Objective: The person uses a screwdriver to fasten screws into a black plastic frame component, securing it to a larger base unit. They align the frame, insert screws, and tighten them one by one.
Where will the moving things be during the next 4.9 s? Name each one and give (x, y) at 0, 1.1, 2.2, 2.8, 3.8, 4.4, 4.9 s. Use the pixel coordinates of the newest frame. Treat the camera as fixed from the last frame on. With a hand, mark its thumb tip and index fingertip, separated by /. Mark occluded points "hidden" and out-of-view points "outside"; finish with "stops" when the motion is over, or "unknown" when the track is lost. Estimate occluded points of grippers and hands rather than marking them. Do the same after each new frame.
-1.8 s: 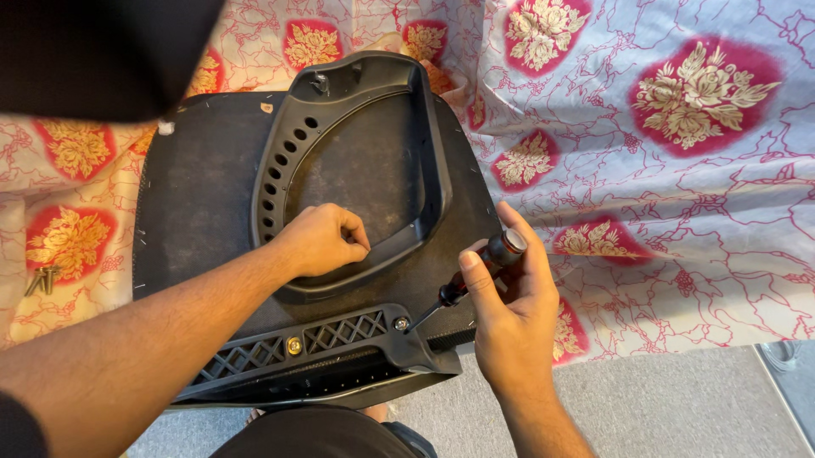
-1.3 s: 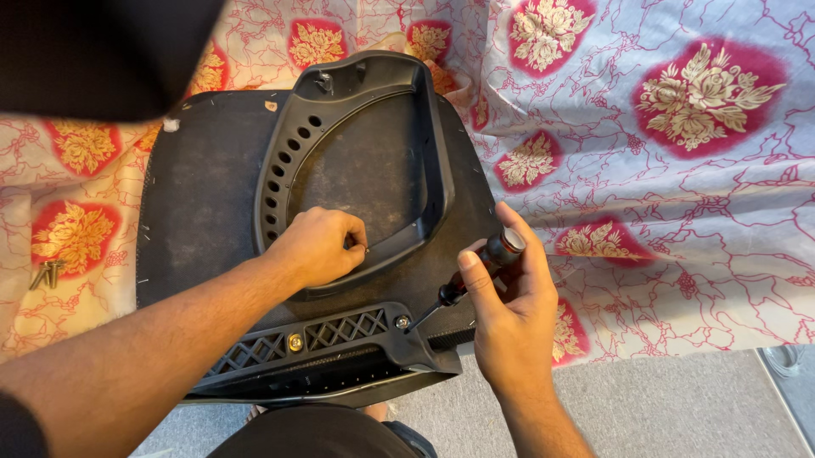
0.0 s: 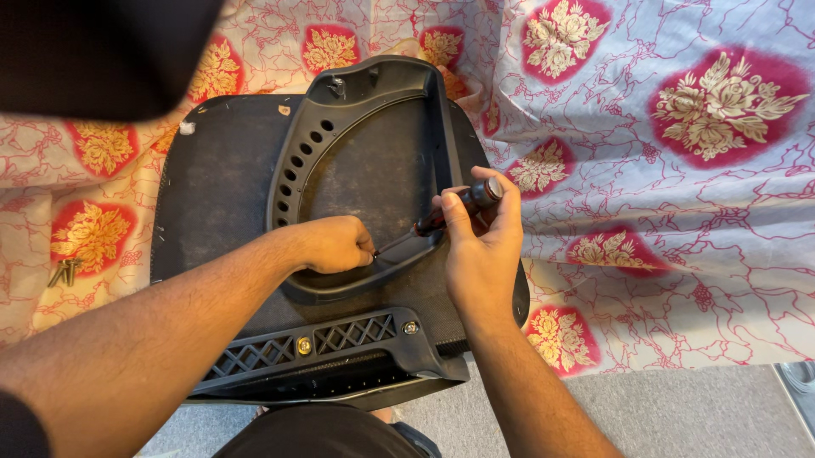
screwdriver with red and black handle: (436, 219) (415, 209) (407, 209) (413, 212) (410, 216) (397, 211) (407, 211)
right hand: (450, 198)/(473, 172) (416, 193)/(436, 138) (402, 199)/(424, 140) (410, 194)/(439, 139) (408, 196)/(432, 146) (392, 200)/(404, 143) (403, 193)/(421, 141)

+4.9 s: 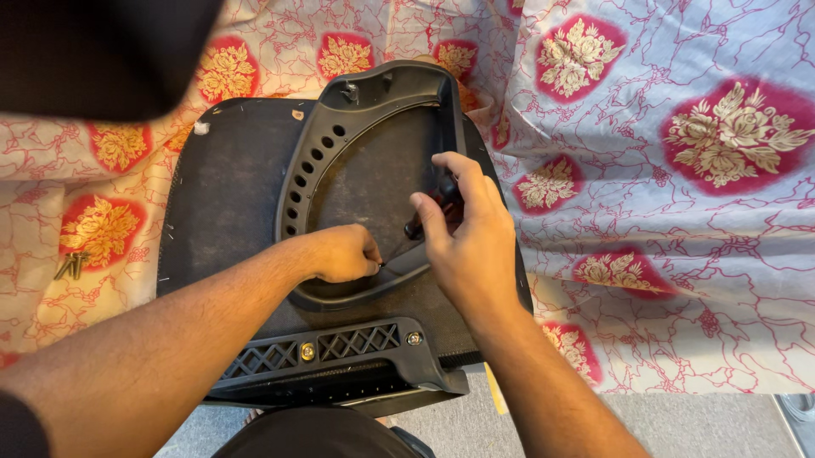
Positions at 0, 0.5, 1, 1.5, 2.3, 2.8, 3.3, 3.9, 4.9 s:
screwdriver with red and black handle: (420, 220) (414, 218) (413, 225) (411, 218) (393, 215) (396, 224) (420, 225) (493, 337) (493, 339)
black plastic armrest frame with holes: (317, 155) (317, 155) (317, 155) (317, 155) (317, 155) (317, 155) (317, 155) (318, 154) (303, 193)
left hand: (373, 270)/(375, 264) (373, 270)/(374, 264) (373, 271)/(374, 265) (372, 270)/(374, 264) (370, 266)/(370, 269) (371, 267)/(373, 267) (371, 268)/(373, 262) (381, 261)/(367, 259) (377, 317)/(369, 276)
right hand: (418, 202)/(438, 152) (407, 215)/(421, 154) (411, 213)/(433, 164) (409, 209)/(421, 160) (387, 214)/(399, 145) (389, 213)/(398, 164) (429, 202)/(454, 169) (476, 256)/(492, 235) (455, 272)/(469, 244)

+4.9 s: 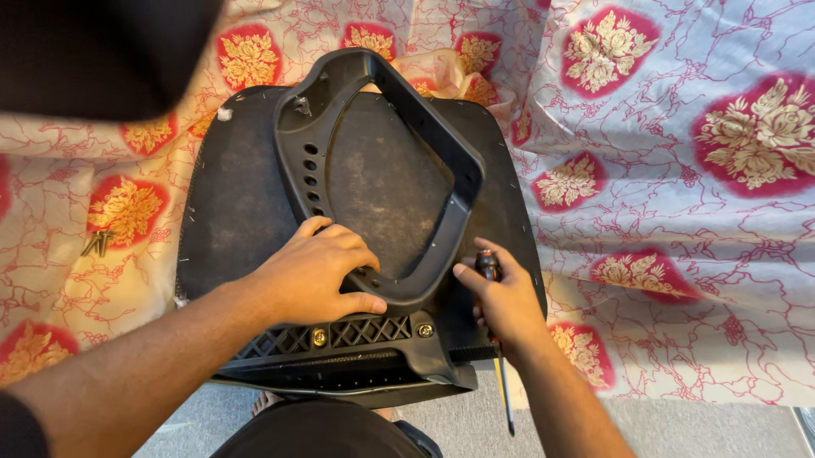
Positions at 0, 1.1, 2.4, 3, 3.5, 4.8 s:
screwdriver with red and black handle: (495, 337) (454, 346) (457, 334) (456, 336) (453, 343) (453, 344)
black plastic armrest frame with holes: (312, 179) (308, 185) (294, 177) (297, 176) (323, 186) (319, 188)
left hand: (381, 312)/(374, 271) (420, 293)/(398, 256) (105, 235)/(92, 235) (253, 172)/(247, 169) (413, 246)/(409, 243) (409, 252)/(403, 252)
right hand: (459, 270)/(473, 243) (428, 268)/(446, 258) (433, 255)/(445, 249) (431, 257)/(442, 252) (428, 260)/(439, 256) (426, 262)/(440, 258)

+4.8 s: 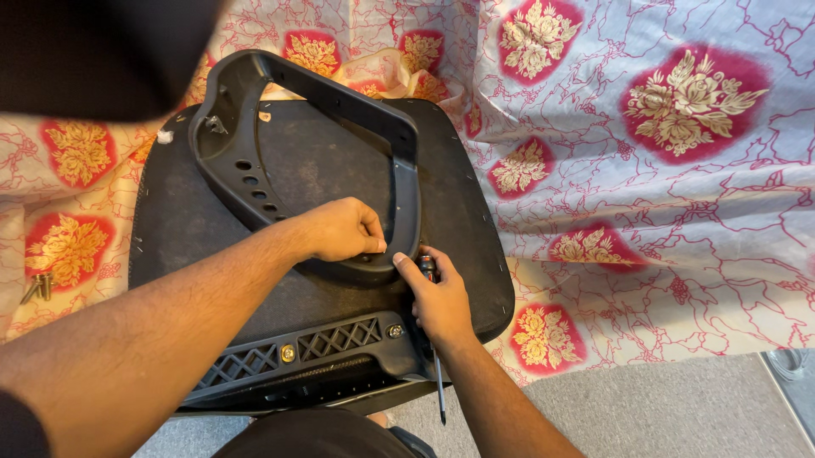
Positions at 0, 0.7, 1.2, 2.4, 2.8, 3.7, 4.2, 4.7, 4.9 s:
screwdriver with red and black handle: (433, 337) (472, 200) (415, 185) (389, 180) (391, 182) (392, 186) (393, 201) (405, 204) (407, 201)
left hand: (382, 249)/(376, 248) (374, 247)/(377, 245) (378, 251)/(382, 248) (379, 251)/(382, 250) (379, 249)/(381, 249) (394, 294)/(376, 256) stops
right hand: (397, 258)/(414, 252) (479, 169)/(504, 135) (411, 160)/(444, 116) (376, 171)/(388, 102) (381, 164)/(387, 102) (392, 171)/(403, 118) (392, 185)/(398, 131) (397, 180)/(419, 128) (412, 184)/(422, 130)

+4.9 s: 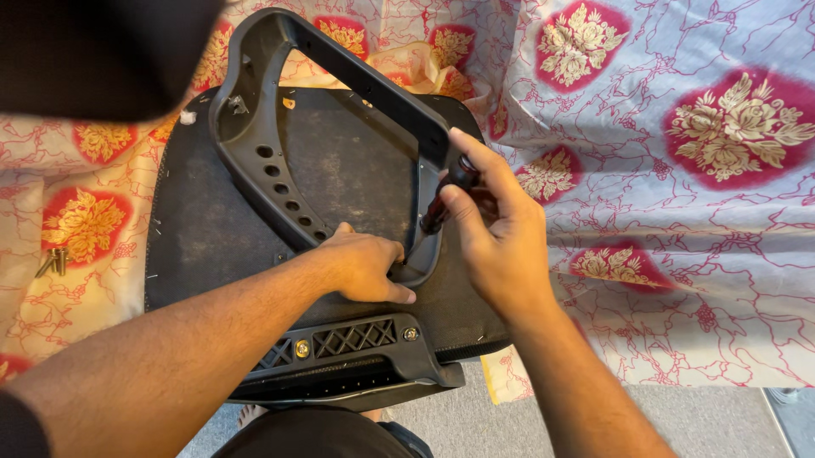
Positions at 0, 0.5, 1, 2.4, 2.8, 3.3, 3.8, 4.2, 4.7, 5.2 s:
right hand: (444, 193)/(458, 139) (438, 188)/(457, 138) (436, 199)/(450, 133) (424, 193)/(444, 132) (423, 196)/(442, 130) (445, 185)/(464, 126) (444, 186)/(464, 134) (452, 197)/(448, 136) (455, 202)/(474, 149) (452, 193)/(440, 140)

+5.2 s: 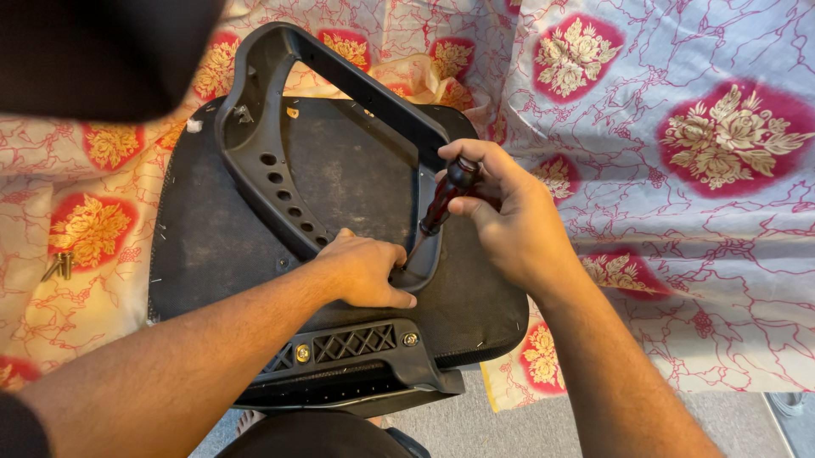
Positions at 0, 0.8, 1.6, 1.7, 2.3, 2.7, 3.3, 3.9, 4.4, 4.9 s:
screwdriver with red and black handle: (437, 212) (441, 212) (493, 170) (515, 176) (488, 366) (475, 351) (474, 325) (483, 317) stops
black plastic armrest frame with holes: (284, 195) (284, 192) (278, 193) (277, 194) (312, 250) (313, 243) (316, 249) (337, 245) stops
left hand: (410, 306)/(395, 266) (410, 304)/(396, 265) (415, 295)/(393, 254) (409, 293)/(389, 254) (431, 298)/(394, 271) (383, 289)/(364, 261) (396, 284)/(377, 252) (68, 245)/(59, 237) (68, 250)/(73, 242) (66, 249)/(67, 243)
right hand: (456, 204)/(445, 154) (438, 190)/(472, 160) (507, 147)/(552, 122) (536, 149)/(583, 122) (466, 286)/(480, 274) (463, 271)/(477, 261) (468, 255)/(481, 249) (484, 245)/(481, 252) (485, 243)/(481, 259) (483, 242)/(478, 258)

